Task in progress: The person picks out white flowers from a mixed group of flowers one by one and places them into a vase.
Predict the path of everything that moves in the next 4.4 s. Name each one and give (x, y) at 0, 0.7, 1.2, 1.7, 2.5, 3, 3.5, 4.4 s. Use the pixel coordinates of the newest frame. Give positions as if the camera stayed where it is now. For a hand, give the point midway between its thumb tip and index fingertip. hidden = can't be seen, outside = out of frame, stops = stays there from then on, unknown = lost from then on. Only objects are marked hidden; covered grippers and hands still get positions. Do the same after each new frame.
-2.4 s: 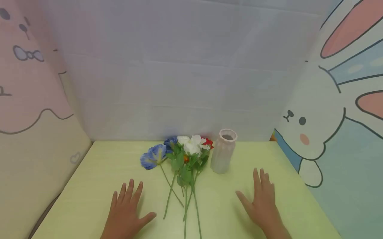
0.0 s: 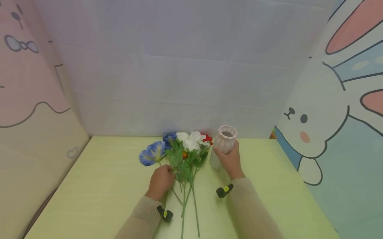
small white rose with leafy stem: (177, 160) (179, 159) (180, 156) (180, 143) (182, 125) (175, 116) (173, 101) (175, 97)
left hand: (171, 172) (177, 170) (179, 171) (181, 159) (190, 139) (187, 126) (188, 112) (188, 103)

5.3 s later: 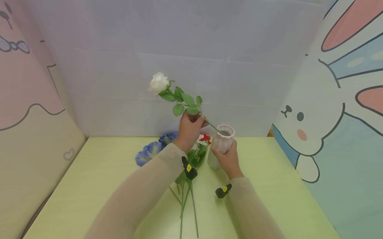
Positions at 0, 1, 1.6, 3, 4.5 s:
small white rose with leafy stem: (187, 104) (193, 106) (203, 108) (219, 118) (219, 125)
left hand: (201, 113) (207, 115) (214, 123) (219, 127) (195, 149)

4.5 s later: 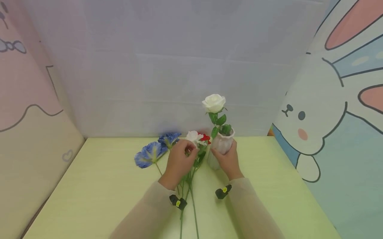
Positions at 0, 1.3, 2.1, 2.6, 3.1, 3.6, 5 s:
large white rose with leafy stem: hidden (185, 172) (184, 170) (188, 165) (187, 162) (185, 157) (172, 148)
left hand: (195, 150) (176, 193) (181, 187) (185, 181) (185, 179) (183, 178) (182, 160)

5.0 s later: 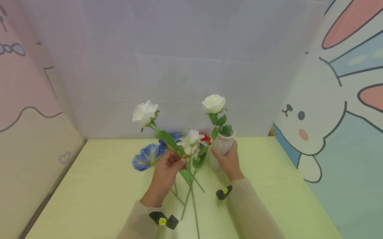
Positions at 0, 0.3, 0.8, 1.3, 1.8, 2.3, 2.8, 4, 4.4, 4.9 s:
large white rose with leafy stem: (172, 148) (162, 141) (155, 138) (159, 131) (158, 124) (162, 118) (171, 114) (191, 114) (195, 112) (202, 100)
left hand: (182, 160) (178, 152) (177, 142) (179, 133) (179, 127) (182, 122) (187, 121) (203, 124) (205, 121) (210, 114)

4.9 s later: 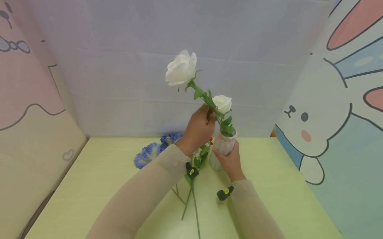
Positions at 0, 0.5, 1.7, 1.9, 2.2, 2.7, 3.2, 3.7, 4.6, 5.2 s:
large white rose with leafy stem: (206, 100) (213, 102) (212, 113) (215, 112) (219, 116) (219, 117) (218, 117) (222, 119) stops
left hand: (214, 114) (218, 116) (217, 121) (219, 122) (222, 129) (220, 127) (217, 118) (221, 122) (211, 125) (193, 149)

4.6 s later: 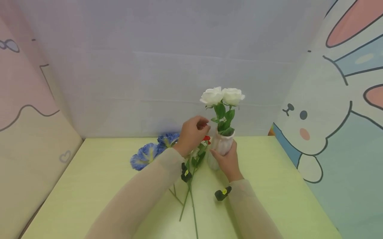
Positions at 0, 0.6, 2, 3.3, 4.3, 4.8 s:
white open-petaled flower with thin stem: hidden (190, 151) (190, 151) (187, 156) (179, 151) (169, 152)
left hand: (209, 124) (190, 150) (187, 167) (187, 171) (181, 167) (177, 165)

